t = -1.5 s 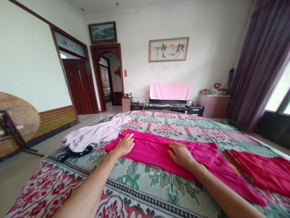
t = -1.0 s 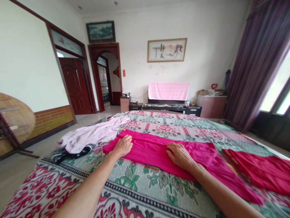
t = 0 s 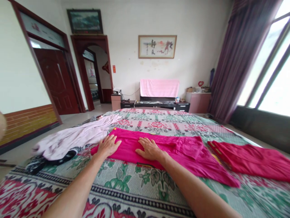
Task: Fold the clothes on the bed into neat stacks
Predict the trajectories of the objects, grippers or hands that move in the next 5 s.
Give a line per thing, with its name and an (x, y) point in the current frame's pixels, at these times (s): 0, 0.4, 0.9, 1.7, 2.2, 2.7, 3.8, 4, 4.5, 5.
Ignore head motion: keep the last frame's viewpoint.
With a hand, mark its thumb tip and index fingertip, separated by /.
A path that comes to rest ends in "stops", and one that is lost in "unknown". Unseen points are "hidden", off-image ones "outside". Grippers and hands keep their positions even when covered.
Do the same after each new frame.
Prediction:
magenta shirt: (161, 150) (161, 150) (154, 153) (156, 151) (153, 151) (151, 150) (150, 149) (150, 149) (149, 149) (147, 149)
left hand: (120, 141)/(117, 138) (121, 142)/(121, 137) (162, 148)/(165, 148) (172, 144)/(177, 139) (170, 144)/(175, 144) (171, 145)/(176, 147) (170, 144)/(175, 144) (170, 144)/(174, 145) (171, 141)/(173, 141) (174, 143)/(174, 142)
right hand: (136, 151)/(137, 142) (159, 151)/(156, 148) (186, 153)/(184, 150) (194, 143)/(187, 144) (205, 148)/(204, 151) (201, 150)/(202, 152) (198, 147)/(198, 139) (202, 151)/(198, 146) (190, 144)/(184, 143) (186, 152)/(183, 150)

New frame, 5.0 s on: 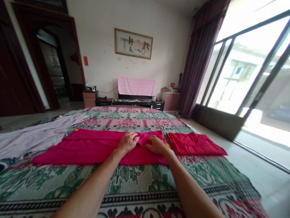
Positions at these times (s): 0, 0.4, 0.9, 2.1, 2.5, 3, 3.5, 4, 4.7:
magenta shirt: (109, 147) (108, 148) (109, 148) (129, 146) (122, 146) (121, 146) (127, 147) (137, 147) (139, 147)
left hand: (137, 138)/(138, 138) (133, 142)/(137, 140) (134, 143)/(138, 139) (45, 155)/(44, 156) (44, 156)/(47, 154) (46, 156)/(50, 153) (68, 148)/(70, 145) (96, 153)/(99, 151) (95, 159)/(99, 155)
right hand: (146, 145)/(146, 143) (151, 137)/(150, 135) (158, 137)/(155, 138) (78, 139)/(74, 138) (63, 137)/(73, 135) (66, 138)/(75, 131) unknown

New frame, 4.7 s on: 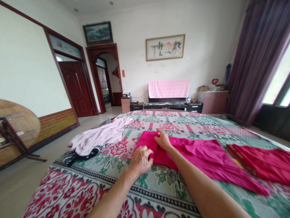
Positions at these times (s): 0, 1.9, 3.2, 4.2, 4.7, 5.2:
magenta shirt: (190, 156) (192, 155) (198, 158) stops
left hand: (151, 158)/(153, 156) (138, 149)/(136, 153) (181, 163)/(182, 160) (162, 152)/(158, 156) (163, 151)/(158, 157) (161, 154)/(158, 159)
right hand: (156, 138)/(156, 131) (144, 134)/(145, 134) (179, 143)/(177, 133) (181, 141)/(181, 140) (182, 144)/(180, 139) (182, 144)/(181, 139)

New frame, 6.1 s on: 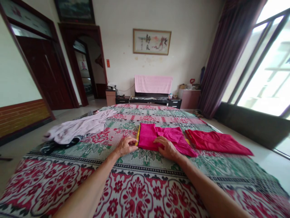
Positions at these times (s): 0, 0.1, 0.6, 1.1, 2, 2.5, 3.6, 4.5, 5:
magenta shirt: (164, 138) (164, 138) (164, 138) (163, 139) (158, 141) (156, 142) stops
yellow folding board: (162, 139) (162, 139) (162, 139) (161, 139) (157, 141) (155, 143) stops
left hand: (136, 148)/(137, 144) (136, 147)/(137, 143) (133, 145)/(136, 146) (134, 140)/(132, 144) (127, 140)/(125, 145) (126, 141)/(123, 145) (134, 144)/(134, 138) (133, 144)/(134, 138) (145, 136)/(146, 135)
right hand: (161, 148)/(153, 144) (160, 148)/(152, 145) (160, 148)/(154, 147) (159, 153)/(154, 149) (152, 149)/(148, 150) (149, 154)/(145, 155) (149, 133)/(147, 132) (153, 130)/(149, 128) (154, 132)/(152, 132)

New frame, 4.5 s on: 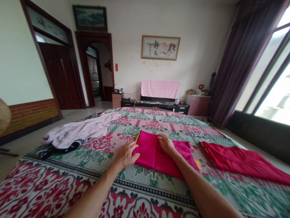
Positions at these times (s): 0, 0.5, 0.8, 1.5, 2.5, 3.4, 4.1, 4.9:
left hand: (137, 154)/(138, 146) (152, 146)/(153, 144) (157, 144)/(153, 142) (154, 142)/(153, 143) (154, 141)/(153, 144) (148, 139)/(145, 136) (153, 144)/(149, 137) (153, 145)/(148, 137)
right hand: (161, 138)/(157, 136) (162, 140)/(159, 140) (162, 141)/(158, 141) (162, 141)/(158, 139) (162, 141)/(157, 141) (155, 141)/(155, 142) (156, 139)/(155, 141) (157, 142)/(153, 141)

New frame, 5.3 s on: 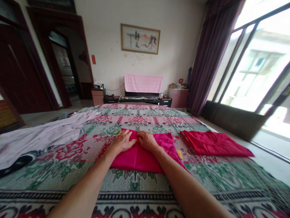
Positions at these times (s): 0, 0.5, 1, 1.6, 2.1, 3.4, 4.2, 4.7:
left hand: (135, 139)/(132, 133) (133, 139)/(130, 134) (132, 139)/(130, 133) (131, 149)/(128, 142) (131, 151)/(129, 143) (130, 151)/(128, 144) (127, 147)/(125, 139) (116, 147)/(110, 154)
right hand: (140, 137)/(136, 136) (140, 137)/(135, 134) (140, 137)/(134, 137) (140, 137)/(135, 136) (140, 137)/(135, 136) (172, 138)/(171, 133) (171, 138)/(170, 134) (171, 136)/(173, 141)

